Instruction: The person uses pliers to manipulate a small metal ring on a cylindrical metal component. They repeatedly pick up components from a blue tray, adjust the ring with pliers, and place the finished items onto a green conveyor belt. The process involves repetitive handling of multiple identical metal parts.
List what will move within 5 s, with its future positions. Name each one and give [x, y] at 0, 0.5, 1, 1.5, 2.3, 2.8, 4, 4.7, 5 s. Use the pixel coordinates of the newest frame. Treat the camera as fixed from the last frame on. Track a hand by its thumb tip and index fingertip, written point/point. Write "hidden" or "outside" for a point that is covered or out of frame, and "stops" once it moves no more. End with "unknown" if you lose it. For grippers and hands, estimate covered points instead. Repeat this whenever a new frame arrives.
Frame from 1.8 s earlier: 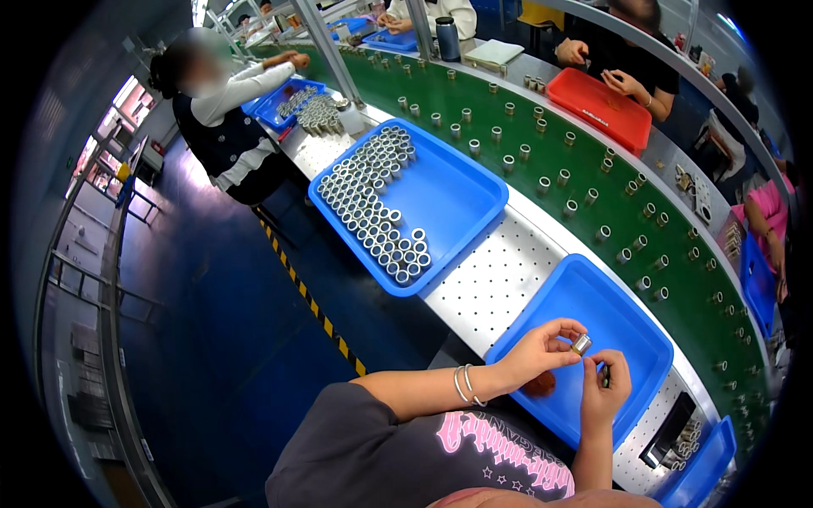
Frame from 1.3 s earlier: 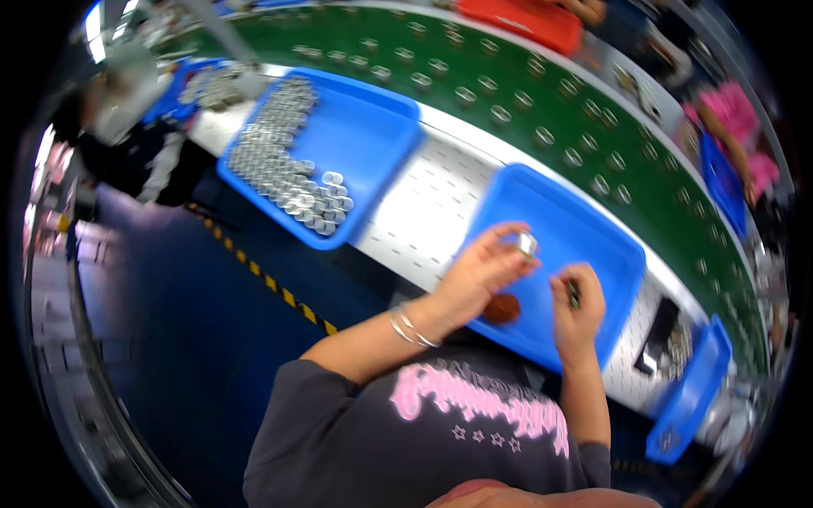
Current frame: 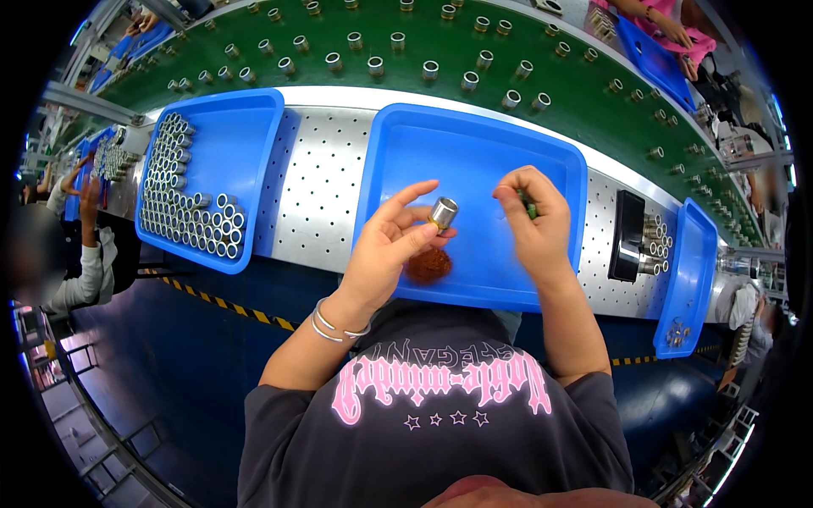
green-handled snips: [528, 206] [524, 212] [516, 213] [521, 143] [599, 168] [478, 210] [476, 216] [500, 209] [502, 217]
metal cylinder with brass end: [442, 215] [437, 204] [443, 205] [458, 221] [449, 214] [427, 193] [438, 201] [442, 202] [445, 210]
left hand: [436, 226]/[434, 186] [429, 214]/[433, 181] [440, 218]/[441, 181] [453, 234]/[454, 187] [447, 226]/[449, 187] [427, 203]/[422, 169] [439, 209]/[437, 176] [450, 216]/[446, 178] [447, 217]/[452, 185]
right hand: [498, 194]/[501, 193] [484, 207]/[491, 211] [476, 211]/[478, 216] [490, 146]/[482, 158] [567, 167]/[539, 164] [461, 217]/[464, 198] [467, 221]/[468, 202] [475, 204]/[478, 192] [482, 212]/[483, 195]

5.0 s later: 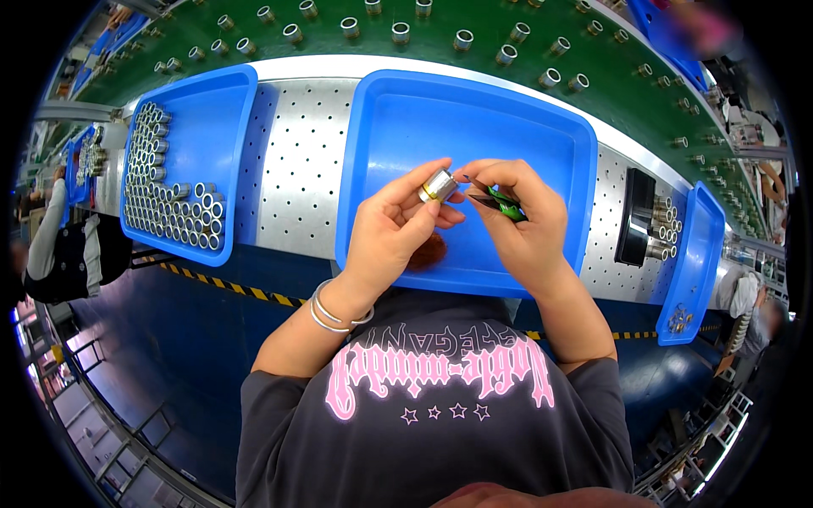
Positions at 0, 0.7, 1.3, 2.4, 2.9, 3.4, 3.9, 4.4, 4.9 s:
green-handled snips: [500, 203] [479, 199] [497, 193] [606, 95] [530, 183] [505, 209] [526, 198] [532, 210] [512, 196]
metal cylinder with brass end: [438, 187] [429, 176] [438, 179] [633, 96] stops
metal cylinder with brass end: [579, 83] [579, 83] [579, 83] [594, 94] [509, 196] [472, 191] [465, 193] [466, 186] [493, 211]
left hand: [437, 201]/[443, 163] [435, 196]/[427, 151] [445, 205]/[438, 156] [463, 225]/[475, 208] [477, 212]/[482, 166] [455, 209]/[450, 162] [448, 197]/[451, 161] [449, 193]/[443, 151] [463, 221]/[464, 164]
right hand: [478, 196]/[478, 178] [464, 207]/[469, 186] [475, 201]/[475, 183] [596, 92]/[600, 91] [508, 191]/[502, 184] [478, 211]/[477, 205] [492, 206]/[490, 205] [499, 214]/[500, 203] [497, 196]/[497, 180]

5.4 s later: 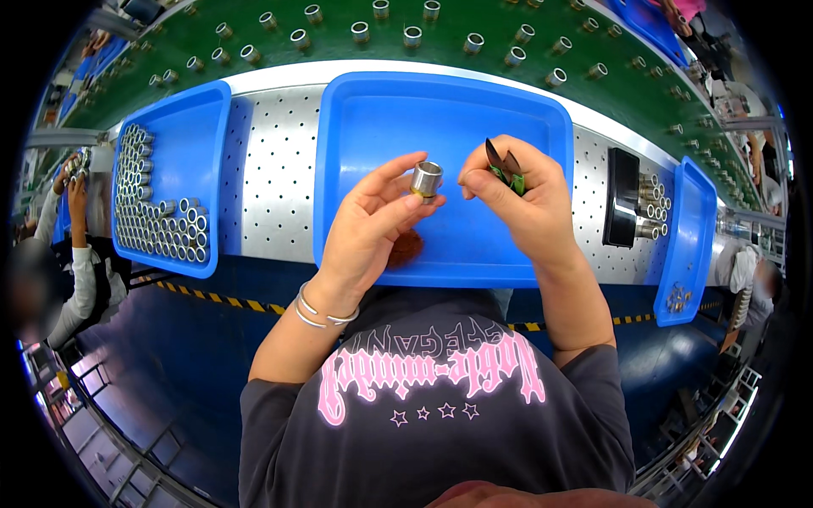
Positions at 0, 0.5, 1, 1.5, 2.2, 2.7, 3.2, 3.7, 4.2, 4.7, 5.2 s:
green-handled snips: [507, 171] [508, 115] [584, 138] [574, 123] [461, 184] [468, 188] [455, 191] [473, 182] [470, 192] [497, 176] [460, 190]
metal cylinder with brass end: [426, 180] [445, 198] [413, 172] [426, 182] [407, 165] [411, 168] [411, 171] [414, 166] [416, 176] [407, 167] [407, 172]
left hand: [421, 196]/[424, 157] [437, 219]/[435, 165] [410, 188]/[409, 150] [420, 197]/[420, 157] [407, 184]/[400, 144] [412, 188]/[405, 147] [410, 186]/[407, 149] [409, 180]/[410, 143] [421, 193]/[423, 151] [411, 183]/[412, 145] [416, 191]/[410, 144]
right hand: [468, 179]/[466, 176] [477, 120]/[468, 127] [554, 137]/[533, 142] [538, 123]/[506, 117] [443, 191]/[444, 173] [447, 193]/[447, 177] [446, 194]/[442, 176] [450, 185]/[448, 168] [459, 196]/[452, 175] [468, 184]/[473, 152] [444, 195]/[443, 176]

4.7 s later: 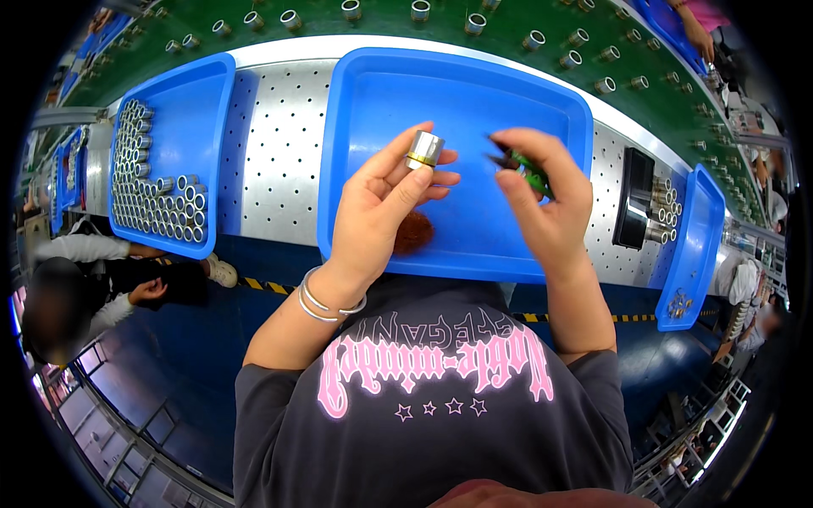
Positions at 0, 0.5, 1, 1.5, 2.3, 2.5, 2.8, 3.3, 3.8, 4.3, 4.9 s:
green-handled snips: [522, 169] [481, 181] [501, 180] [595, 85] [590, 104] [618, 125] [632, 114] [626, 99] [538, 144] [493, 170] [517, 169]
metal cylinder with brass end: [424, 151] [425, 157] [431, 161] [560, 75] hidden hidden hidden hidden hidden hidden hidden
metal cylinder with brass end: [605, 85] [605, 85] [605, 85] [605, 85] [605, 85] [605, 85] [605, 85] [623, 93] [482, 147] [442, 172] [430, 159]
left hand: [429, 168]/[430, 128] [434, 178]/[429, 127] [439, 186]/[434, 135] [445, 214]/[451, 176] [436, 194]/[441, 168] [435, 197]/[440, 177] [417, 186]/[420, 175] [424, 191]/[428, 178] [454, 182]/[457, 134] [445, 192]/[439, 144] [419, 170]/[423, 129]
right hand: [490, 174]/[499, 141] [463, 184]/[464, 164] [474, 183]/[475, 161] [570, 79]/[567, 77] [573, 97]/[569, 80] [597, 114]/[589, 105] [620, 111]/[621, 99] [620, 96]/[627, 93] [506, 142]/[497, 136] [453, 175]/[449, 161] [471, 174]/[468, 176]

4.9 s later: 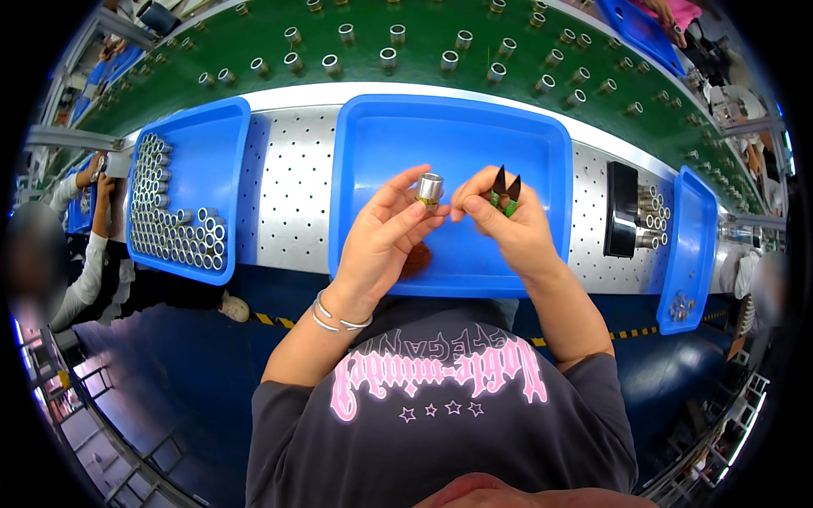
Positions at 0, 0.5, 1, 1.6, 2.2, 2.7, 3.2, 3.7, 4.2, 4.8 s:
green-handled snips: [504, 196] [458, 221] [527, 187] [505, 143] [581, 188] [493, 192] [475, 211] [480, 213] [470, 204] [481, 200]
metal cylinder with brass end: [429, 192] [437, 208] [434, 194] [454, 215] [434, 197] [420, 187] [428, 193] stops
left hand: [421, 202]/[423, 166] [436, 222]/[435, 173] [428, 208]/[430, 171] [447, 232]/[445, 182] [436, 216]/[435, 177] [423, 202]/[419, 166] [429, 211]/[422, 173] [434, 213]/[427, 174] [427, 205]/[425, 169] [424, 201]/[428, 173]
right hand: [465, 203]/[463, 205] [460, 210]/[448, 192] [485, 187]/[486, 186] [469, 146]/[464, 149] [543, 185]/[529, 178] [473, 196]/[468, 169] [457, 217]/[459, 200] [460, 217]/[461, 201] [450, 215]/[455, 199] [462, 199]/[463, 187]

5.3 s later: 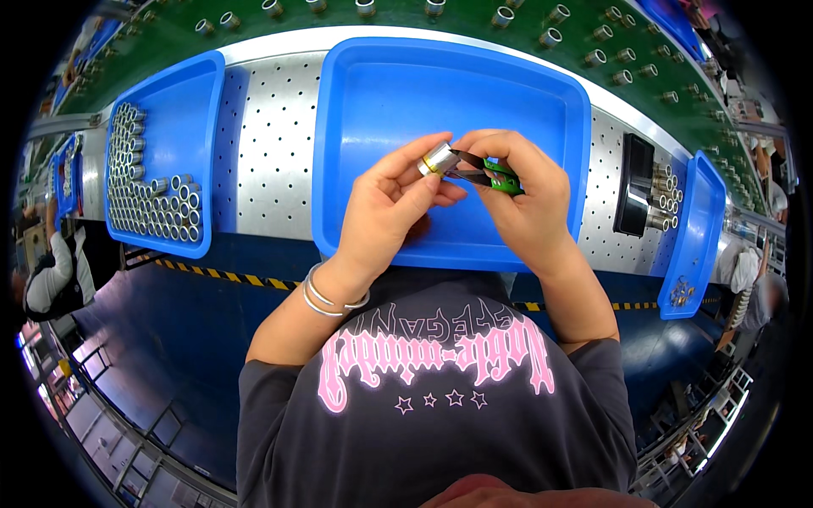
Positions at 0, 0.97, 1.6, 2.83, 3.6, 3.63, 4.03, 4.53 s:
green-handled snips: [489, 173] [489, 179] [494, 182] [497, 161] [489, 161] [495, 153] outside [644, 85]
metal cylinder with brass end: [438, 160] [438, 157] hidden [460, 163] [458, 169] [463, 159] outside outside
right hand: [480, 175]/[474, 151] [472, 181]/[475, 164] [475, 184]/[474, 166] [470, 162]/[464, 153] [468, 163]/[461, 155] [473, 153]/[467, 145] outside [638, 82]/[642, 82]

